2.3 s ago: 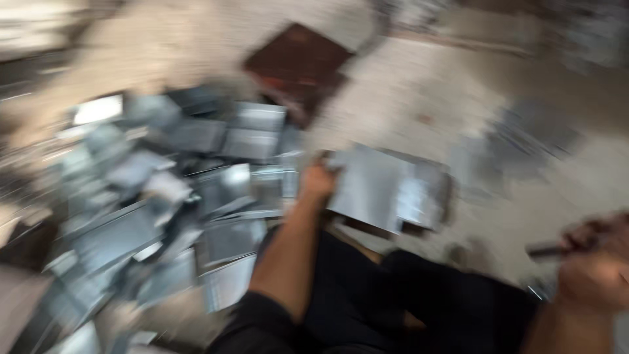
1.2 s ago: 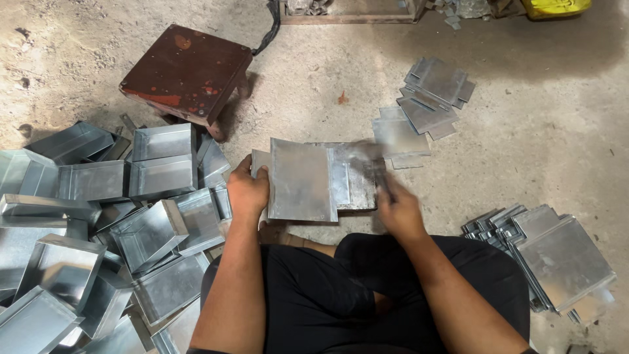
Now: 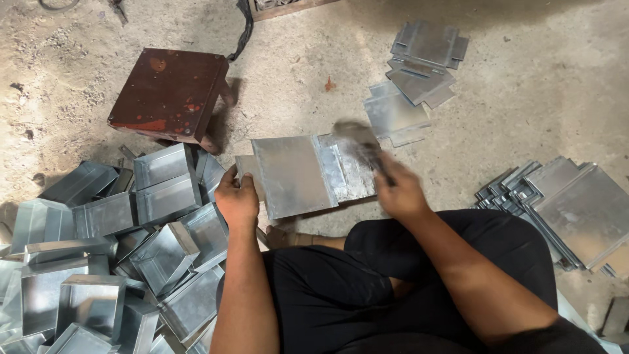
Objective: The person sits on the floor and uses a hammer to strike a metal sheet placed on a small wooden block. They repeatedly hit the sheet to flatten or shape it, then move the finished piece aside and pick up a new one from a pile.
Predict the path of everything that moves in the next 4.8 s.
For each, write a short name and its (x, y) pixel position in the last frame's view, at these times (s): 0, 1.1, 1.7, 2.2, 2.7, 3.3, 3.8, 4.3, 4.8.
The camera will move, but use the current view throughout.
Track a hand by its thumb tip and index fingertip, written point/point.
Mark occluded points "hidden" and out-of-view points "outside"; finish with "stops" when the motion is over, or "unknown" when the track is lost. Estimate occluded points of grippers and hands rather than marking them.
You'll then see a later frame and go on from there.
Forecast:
ball-peen hammer: (368, 150) (429, 117) (445, 120) (439, 91) (384, 123) (384, 130) (358, 159) (354, 167) (354, 172)
flat metal sheet with tabs: (292, 176) (294, 173) (294, 172) (291, 170) (290, 173) (284, 171) stops
right hand: (379, 168)/(384, 146) (405, 156)/(416, 135) (415, 159)/(427, 142) (426, 147)/(438, 118) (397, 163)/(400, 139) (391, 169)/(394, 149) (373, 182)/(374, 159) (366, 186)/(366, 169) (368, 187)/(368, 168)

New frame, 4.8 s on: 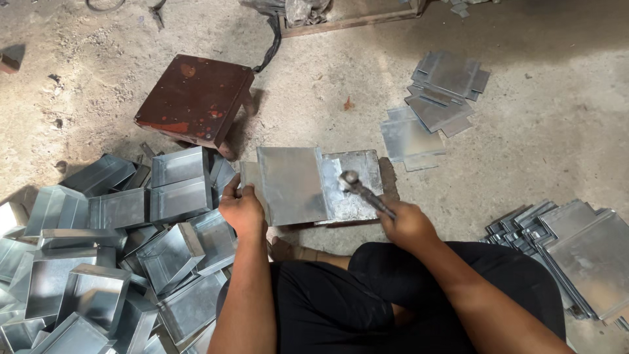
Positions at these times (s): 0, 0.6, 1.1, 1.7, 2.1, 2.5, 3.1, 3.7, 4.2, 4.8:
ball-peen hammer: (366, 194) (367, 191) (369, 195) (374, 185) (418, 179) (438, 192) (436, 196) (440, 199) (441, 209) (421, 204)
flat metal sheet with tabs: (292, 185) (292, 187) (290, 184) (293, 188) (302, 192) (326, 173) (332, 188) (323, 191) stops
left hand: (250, 187)/(242, 177) (250, 186)/(241, 175) (249, 185)/(240, 175) (250, 191)/(243, 186) (271, 197)/(267, 195) (282, 184)/(287, 174) (288, 193)/(271, 185) (299, 199)/(268, 181) (304, 194)/(272, 180) (288, 192)/(277, 189)
right hand: (379, 210)/(380, 191) (380, 214)/(382, 201) (380, 216)/(380, 202) (387, 204)/(391, 194) (417, 188)/(413, 193) (425, 187)/(431, 192) (424, 188)/(430, 194) (426, 191)/(428, 195) (430, 201)/(429, 207) (410, 208)/(412, 211)

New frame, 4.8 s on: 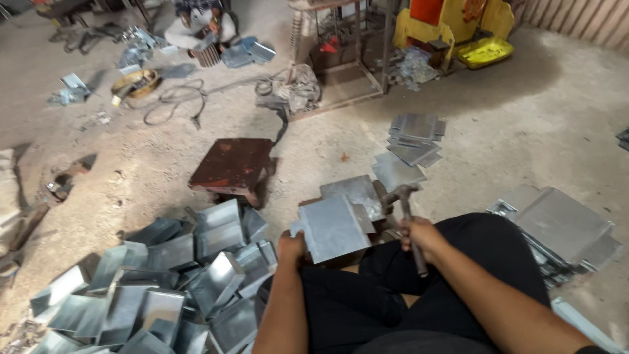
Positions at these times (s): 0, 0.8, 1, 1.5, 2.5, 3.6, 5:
ball-peen hammer: (408, 218) (452, 177) (366, 187) (402, 178) (397, 138) (368, 210) (359, 205)
left hand: (302, 229)/(292, 231) (308, 235)/(288, 234) (307, 234)/(286, 233) (303, 233)/(286, 239) (312, 232)/(285, 244) stops
right hand: (401, 223)/(402, 226) (416, 192)/(425, 181) (389, 215)/(390, 203) (396, 207)/(398, 199) (400, 171)/(399, 173) (380, 210)/(381, 210) (376, 220)/(379, 211)

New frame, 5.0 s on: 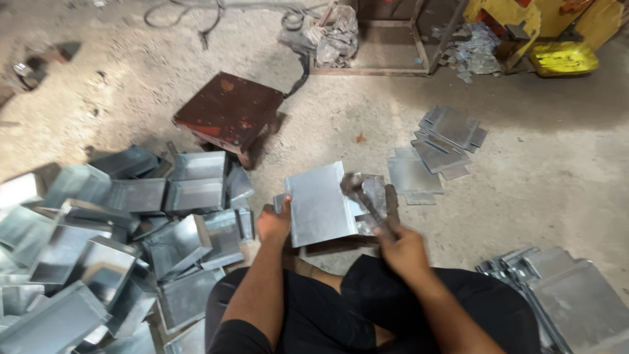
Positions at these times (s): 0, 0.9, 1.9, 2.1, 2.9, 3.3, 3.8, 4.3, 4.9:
ball-peen hammer: (366, 202) (530, 148) (359, 216) (408, 153) (516, 164) (368, 202) (354, 216) (377, 202) (355, 216)
flat metal sheet with tabs: (319, 204) (314, 213) (313, 206) (311, 204) (311, 204) (310, 202) (309, 208) (306, 204) (301, 204)
left hand: (291, 199)/(271, 211) (283, 203)/(266, 215) (283, 200)/(267, 212) (280, 198)/(263, 210) (285, 200)/(264, 209) (286, 200)/(260, 208) (284, 203)/(257, 211) (283, 202)/(249, 210) (277, 202)/(249, 209)
right hand: (380, 225)/(387, 214) (489, 190)/(481, 189) (377, 232)/(385, 220) (409, 200)/(416, 186) (471, 199)/(475, 176) (371, 218)/(375, 203) (367, 221)/(370, 208) (374, 222)/(377, 209) (365, 229)/(367, 216)

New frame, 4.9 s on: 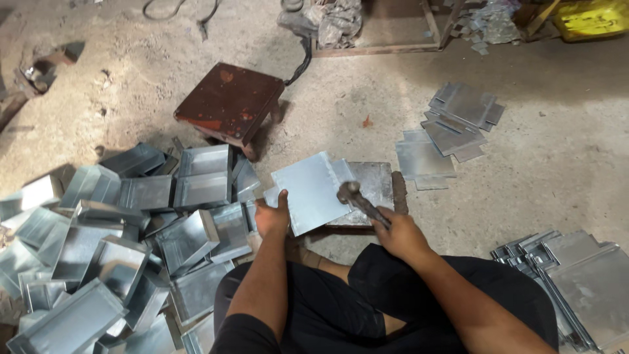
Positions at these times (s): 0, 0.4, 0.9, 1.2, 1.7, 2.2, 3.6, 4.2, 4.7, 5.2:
ball-peen hammer: (363, 204) (376, 196) (389, 195) (387, 177) (381, 182) (377, 189) (362, 183) (376, 186) (371, 192) (371, 197)
flat metal sheet with tabs: (311, 193) (308, 193) (305, 193) (303, 192) (301, 187) (305, 190) (321, 205) (314, 206) (293, 177) (268, 172)
left hand: (286, 191)/(259, 200) (283, 192)/(257, 202) (279, 192)/(254, 202) (278, 191)/(253, 200) (276, 189)/(251, 197) (282, 190)/(255, 197) (296, 197)/(271, 198) (275, 193)/(270, 203) (243, 184)/(258, 183) (245, 181)/(264, 181)
right hand: (374, 217)/(375, 203) (380, 214)/(381, 202) (388, 214)/(389, 199) (393, 207)/(395, 191) (392, 208)/(392, 194) (388, 210)/(391, 201) (373, 198)/(377, 186) (377, 194)/(380, 187) (370, 207)/(378, 191) (368, 210)/(378, 194)

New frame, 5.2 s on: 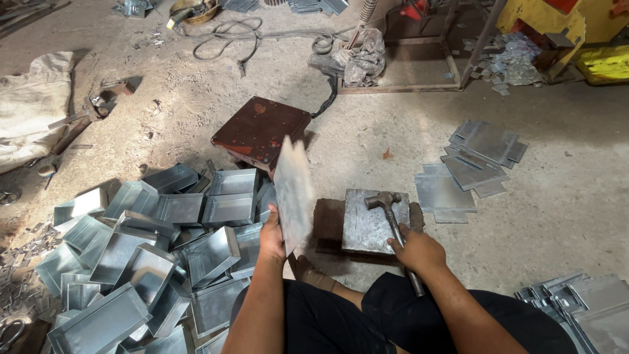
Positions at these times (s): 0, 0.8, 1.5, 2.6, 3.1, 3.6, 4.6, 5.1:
ball-peen hammer: (393, 226) (400, 232) (494, 211) (394, 208) (396, 202) (406, 209) (467, 201) (482, 190)
flat metal sheet with tabs: (293, 197) (298, 197) (332, 221) (340, 229) (339, 227) (338, 222) (365, 208) (349, 216)
left hand: (271, 205)/(289, 206) (277, 206)/(293, 209) (310, 223)/(286, 220) (317, 228)/(297, 222) (315, 224)/(294, 218) (312, 220)/(292, 217) (322, 226)/(330, 216) (304, 210)/(303, 215)
right hand: (390, 240)/(400, 224) (396, 244)/(403, 228) (449, 224)/(464, 209) (399, 223)/(400, 204) (404, 220)/(409, 200) (416, 229)/(417, 207) (454, 212)/(461, 202) (470, 205)/(478, 193)

